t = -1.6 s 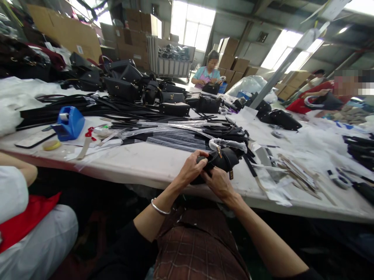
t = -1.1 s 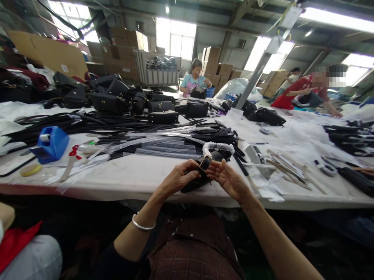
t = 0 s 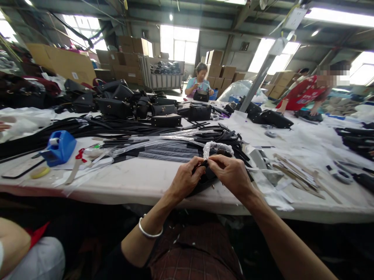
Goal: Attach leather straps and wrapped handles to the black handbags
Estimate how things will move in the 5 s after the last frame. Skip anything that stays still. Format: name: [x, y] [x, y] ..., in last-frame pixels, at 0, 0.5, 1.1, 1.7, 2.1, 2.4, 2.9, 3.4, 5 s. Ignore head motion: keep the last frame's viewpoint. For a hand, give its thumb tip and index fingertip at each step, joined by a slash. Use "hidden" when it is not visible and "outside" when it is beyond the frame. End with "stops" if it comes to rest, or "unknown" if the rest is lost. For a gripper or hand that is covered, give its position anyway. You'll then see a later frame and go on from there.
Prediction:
black handbag with wrapped handle: [208, 174] [209, 171] [209, 166] [206, 167] [207, 167] [206, 166] [201, 174] [199, 170] [259, 114]
left hand: [204, 168]/[207, 165] [203, 169]/[205, 164] [199, 174]/[200, 177] [194, 170]/[195, 163] [191, 181]/[194, 162] [197, 169]/[197, 158] [205, 163]/[204, 170] [178, 155]/[181, 163] [169, 178]/[168, 176]
right hand: [211, 162]/[207, 161] [212, 166]/[211, 171] [207, 166]/[208, 171] [202, 170]/[202, 176] [196, 177]/[196, 179] [181, 196]/[179, 195] [219, 152]/[207, 157] [226, 141]/[222, 143] [298, 99]/[287, 104]

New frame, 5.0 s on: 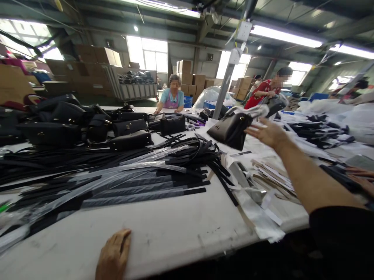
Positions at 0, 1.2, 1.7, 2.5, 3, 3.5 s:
black handbag with gold clasp: [131, 141] [131, 141] [134, 142] [128, 142] [169, 227] [170, 230]
left hand: [128, 239]/[129, 232] [116, 160]/[116, 156] [124, 148]/[122, 143] [104, 152]/[101, 153] [136, 259]/[152, 247] [137, 275]/[150, 256]
right hand: [267, 112]/[257, 117] [177, 193]/[175, 182] [181, 194]/[178, 182] [174, 188]/[173, 181] [197, 203]/[194, 200] [198, 224]/[199, 207]

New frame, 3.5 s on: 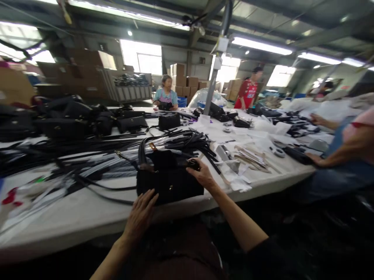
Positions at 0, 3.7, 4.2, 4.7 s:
long black leather strap: [102, 191] [124, 190] [126, 189] [122, 189]
left hand: [149, 206]/[157, 195] [130, 192]/[135, 188] stops

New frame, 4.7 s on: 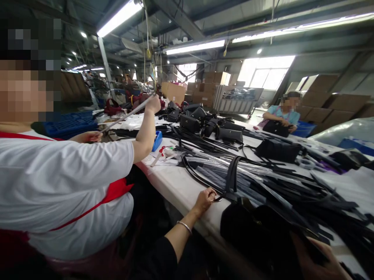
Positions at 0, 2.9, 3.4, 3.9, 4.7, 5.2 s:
black handbag with gold clasp: [266, 237] [255, 245] [249, 238] [260, 247] [265, 262] [274, 274]
bunch of plastic-wrapped straps: [245, 170] [245, 170] [245, 170] [245, 170] [232, 166] [232, 164]
long black leather strap: [210, 189] [222, 178] stops
right hand: [293, 235]/[307, 237] outside outside outside outside outside

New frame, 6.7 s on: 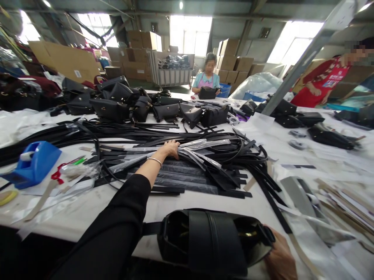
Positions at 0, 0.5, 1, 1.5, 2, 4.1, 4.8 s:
black handbag with gold clasp: [212, 241] [208, 233] [208, 230] [196, 229] [193, 223] [197, 224] [214, 221]
bunch of plastic-wrapped straps: [181, 151] [182, 159] [170, 167] [179, 160] [181, 165] [173, 172] [173, 172]
left hand: [178, 159]/[180, 146] [177, 160]/[179, 155] [173, 199]/[181, 171] [177, 173]/[182, 156] [179, 173]/[181, 163] [141, 216]/[150, 202] [179, 217]/[173, 197]
right hand: [263, 238]/[260, 229] [262, 235]/[259, 228] [261, 234]/[258, 228] [260, 230]/[255, 225] [263, 232]/[256, 227] stops

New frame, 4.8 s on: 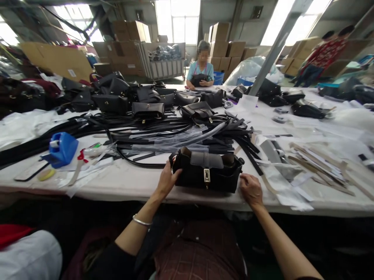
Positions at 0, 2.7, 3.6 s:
black handbag with gold clasp: [206, 170] [215, 175] [215, 175]
left hand: [181, 170]/[175, 159] [221, 185]/[212, 154] [284, 194]/[306, 162]
right hand: [243, 179]/[240, 177] [365, 210]/outside outside

